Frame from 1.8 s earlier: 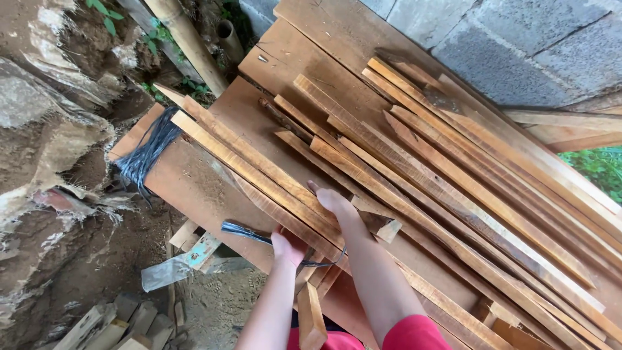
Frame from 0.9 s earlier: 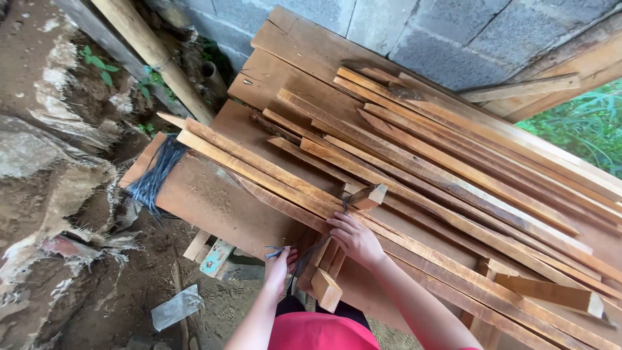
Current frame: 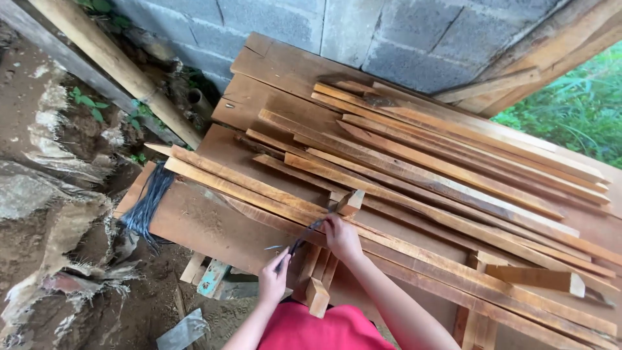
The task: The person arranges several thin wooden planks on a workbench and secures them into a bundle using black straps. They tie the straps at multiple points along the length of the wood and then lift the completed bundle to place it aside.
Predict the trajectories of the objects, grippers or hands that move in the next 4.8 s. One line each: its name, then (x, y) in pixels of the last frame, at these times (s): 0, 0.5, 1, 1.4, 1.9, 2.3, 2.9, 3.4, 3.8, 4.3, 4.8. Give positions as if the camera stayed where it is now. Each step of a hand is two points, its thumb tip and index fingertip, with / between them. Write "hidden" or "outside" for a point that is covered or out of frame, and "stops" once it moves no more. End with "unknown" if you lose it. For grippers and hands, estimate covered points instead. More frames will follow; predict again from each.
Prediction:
black plastic strap: (302, 236) (294, 220) (295, 204) (311, 224) (303, 210) (301, 183) (304, 202) (310, 203) (310, 198) (307, 203) (305, 203)
left hand: (290, 260)/(288, 249) (289, 254)/(291, 245) (294, 213)/(301, 214) (297, 209)/(299, 203) (301, 232)/(301, 230) (296, 223)/(299, 224) (311, 206)/(303, 201) (309, 212)/(305, 208) (312, 199)/(311, 199) (310, 199)/(309, 199) (306, 196)/(308, 196)
right hand: (326, 225)/(326, 219) (308, 195)/(306, 190) (306, 205)/(304, 210) (302, 222)/(310, 226) (300, 205)/(306, 217) (315, 193)/(309, 187) (306, 208)/(309, 221) (310, 194)/(312, 205) (316, 195)/(318, 193) (316, 204)/(313, 193) (308, 202)/(308, 192)

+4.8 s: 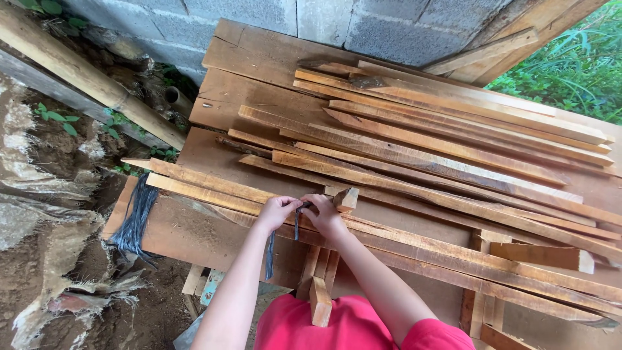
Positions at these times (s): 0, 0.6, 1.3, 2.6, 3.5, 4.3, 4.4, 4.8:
black plastic strap: (298, 211) (304, 206) (302, 214) (302, 207) (307, 197) hidden hidden hidden
left hand: (298, 204)/(300, 203) (301, 210)/(304, 209) (298, 217)/(302, 231) (299, 199)/(307, 220) (305, 207)/(308, 211) stops
right hand: (301, 210)/(300, 199) (309, 194)/(300, 198) (308, 186)/(309, 197) (308, 185)/(308, 196) (310, 183)/(313, 190) (313, 177)/(306, 182) (315, 176)/(308, 179) (317, 177)/(312, 182)

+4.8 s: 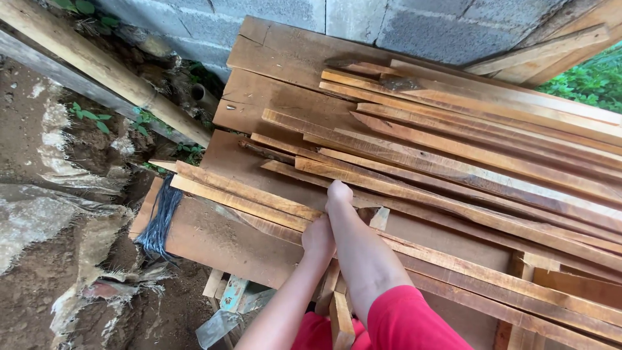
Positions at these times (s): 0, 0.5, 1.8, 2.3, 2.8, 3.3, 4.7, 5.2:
black plastic strap: hidden (328, 212) (329, 215) (324, 226) (326, 234) (328, 228) (331, 199) (329, 202)
left hand: (327, 226)/(329, 228) (324, 222)/(328, 230) (330, 222)/(329, 233) (303, 228)/(313, 235) (323, 254)/(327, 272) (333, 242)/(335, 263) (320, 206)/(322, 204) (328, 221)/(326, 218)
right hand: (339, 186)/(334, 191) (334, 189)/(334, 193) (332, 198)/(330, 202) (331, 197)/(326, 202) (330, 200)/(334, 206) (328, 200)/(330, 206) (331, 198)/(327, 205) (333, 197)/(327, 204)

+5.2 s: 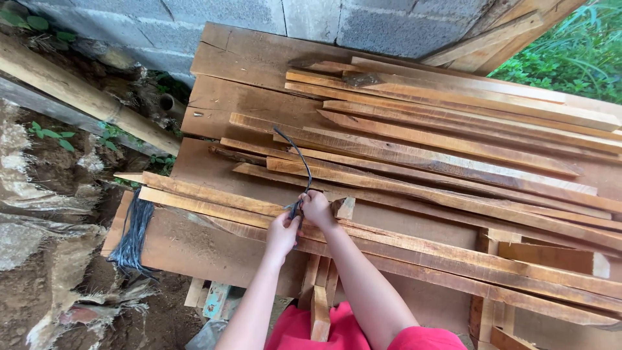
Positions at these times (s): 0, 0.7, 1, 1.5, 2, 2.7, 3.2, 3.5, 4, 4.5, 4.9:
left hand: (300, 218)/(298, 215) (300, 202)/(306, 209) (299, 199)/(303, 204) (303, 201)/(302, 207) (303, 200)/(299, 213) (303, 201)/(301, 206) (303, 199)/(303, 203) (306, 195)/(303, 200) (303, 191)/(303, 191) (305, 186)/(301, 187) (307, 181)/(304, 183)
right hand: (304, 194)/(299, 202) (304, 195)/(298, 202) (303, 195)/(298, 202) (305, 194)/(302, 197) (305, 202)/(301, 200) (304, 211)/(310, 210) (309, 208)/(309, 211) (306, 205)/(312, 209) (307, 226)/(312, 229) (309, 227)/(314, 231) (308, 210)/(309, 199)

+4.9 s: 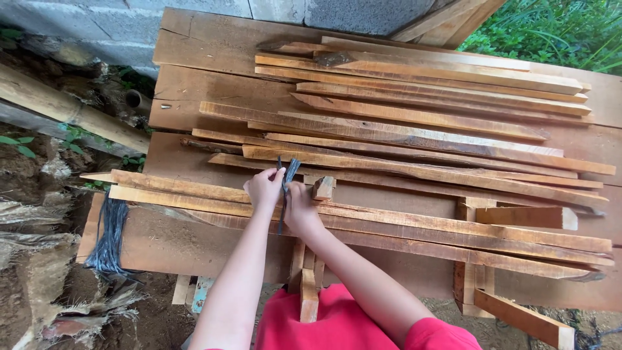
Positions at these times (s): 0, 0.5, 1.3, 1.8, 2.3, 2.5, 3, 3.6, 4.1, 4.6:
left hand: (284, 170)/(281, 172) (285, 195)/(280, 193) (283, 201)/(280, 198) (284, 200)/(279, 198) (304, 250)/(286, 211) (307, 247)/(289, 213) (308, 242)/(290, 219) (288, 246)/(277, 224) (177, 222)/(163, 200) (154, 225)/(152, 201)
right hand: (287, 198)/(287, 187) (283, 179)/(280, 185) (279, 179)/(277, 184) (278, 182)/(276, 178) (312, 251)/(311, 217) (315, 250)/(313, 216) (316, 253)/(314, 219) (284, 246)/(294, 221) (176, 216)/(181, 195) (149, 219)/(153, 193)

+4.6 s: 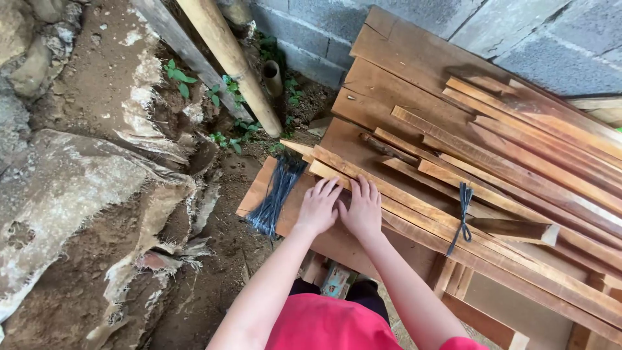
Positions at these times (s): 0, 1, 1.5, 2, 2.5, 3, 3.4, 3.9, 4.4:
black plastic strap: hidden (293, 197) (316, 217) (367, 210) (471, 242) outside outside (610, 319) (606, 340)
left hand: (335, 210)/(340, 187) (290, 204)/(288, 196) (284, 207)/(287, 198) (308, 206)/(303, 207) (422, 231)/(413, 217) (599, 304)/(574, 258) (616, 314)/(620, 291) (605, 297)/(606, 276) outside/(584, 349)
right hand: (339, 204)/(351, 182) (300, 194)/(300, 194) (320, 201)/(314, 201) (373, 189)/(368, 197) (488, 224)/(475, 228) outside outside (609, 328)/(594, 328) outside/(611, 340)

